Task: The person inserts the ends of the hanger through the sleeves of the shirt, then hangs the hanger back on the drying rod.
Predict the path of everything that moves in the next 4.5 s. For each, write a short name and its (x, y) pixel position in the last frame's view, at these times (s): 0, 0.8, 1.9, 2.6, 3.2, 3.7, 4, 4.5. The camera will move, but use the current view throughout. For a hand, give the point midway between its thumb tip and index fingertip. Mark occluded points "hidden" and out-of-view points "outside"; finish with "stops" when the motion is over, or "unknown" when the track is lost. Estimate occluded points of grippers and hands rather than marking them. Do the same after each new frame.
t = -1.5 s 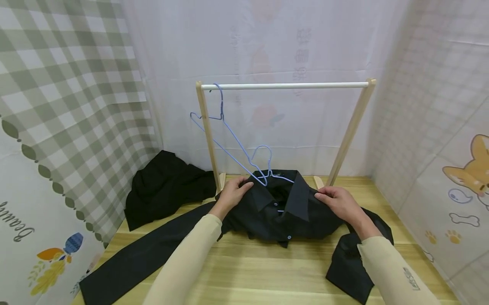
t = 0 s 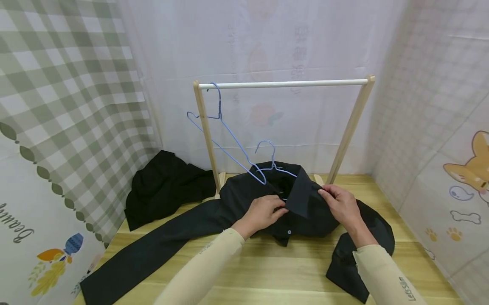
blue wire hanger: (274, 168) (270, 167) (284, 169) (286, 172) (280, 168) (277, 167) (279, 165) (282, 157)
left hand: (291, 207) (267, 181) (272, 174) (274, 176) (264, 177) (262, 174) (261, 171) (288, 191)
right hand: (326, 191) (323, 193) (298, 189) (316, 187) (312, 191) (330, 195) (334, 192) (333, 192)

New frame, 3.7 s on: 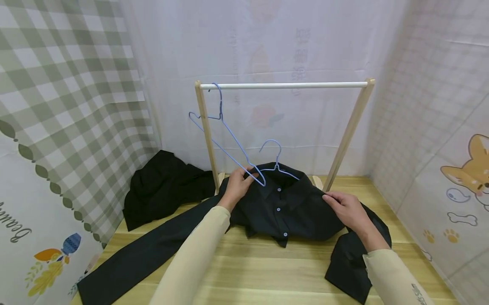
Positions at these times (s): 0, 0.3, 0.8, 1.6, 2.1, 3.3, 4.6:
black button-up shirt: (281, 211) (283, 211) (285, 205) (289, 196) (290, 199) (291, 202) (287, 202)
blue wire hanger: (277, 168) (279, 166) (282, 158) (313, 144) (305, 146) stops
left hand: (262, 175) (261, 171) (287, 192) (278, 207) (294, 185) (295, 192) (285, 185)
right hand: (329, 196) (334, 193) (333, 193) (349, 188) (339, 193) (340, 193) (342, 191)

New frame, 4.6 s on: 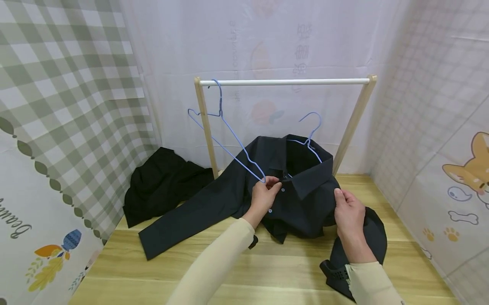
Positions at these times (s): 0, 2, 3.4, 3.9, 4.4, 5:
black button-up shirt: (287, 200) (281, 198) (273, 203) (275, 207) stops
blue wire hanger: (307, 143) (336, 141) (347, 173) (349, 170) stops
left hand: (285, 183) (210, 212) unknown
right hand: (342, 189) (354, 191) (348, 225) stops

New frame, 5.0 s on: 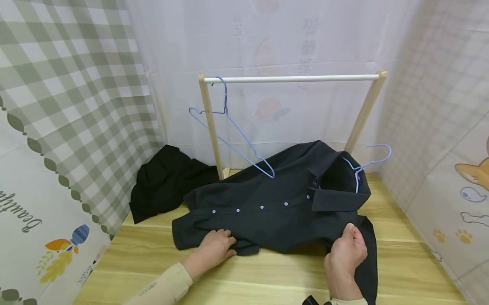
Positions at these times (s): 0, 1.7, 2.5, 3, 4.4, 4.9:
blue wire hanger: (358, 169) (362, 169) stops
right hand: (355, 222) (362, 222) (367, 223) stops

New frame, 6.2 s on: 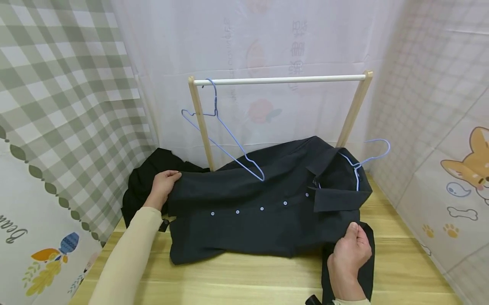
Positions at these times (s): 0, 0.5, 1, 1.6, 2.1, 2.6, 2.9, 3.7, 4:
black button-up shirt: (275, 205) (278, 208) (278, 207) (277, 205) (277, 206) (276, 205) (277, 206) (279, 204) (285, 199)
blue wire hanger: (356, 166) (355, 165) (354, 164) (358, 161) (353, 159) (353, 157) (347, 155) (341, 140) (346, 128)
left hand: (183, 175) (176, 231) (178, 232) unknown
right hand: (358, 220) (357, 220) (355, 220) (358, 216) (355, 216) (356, 214) (354, 213) (359, 204) (376, 189)

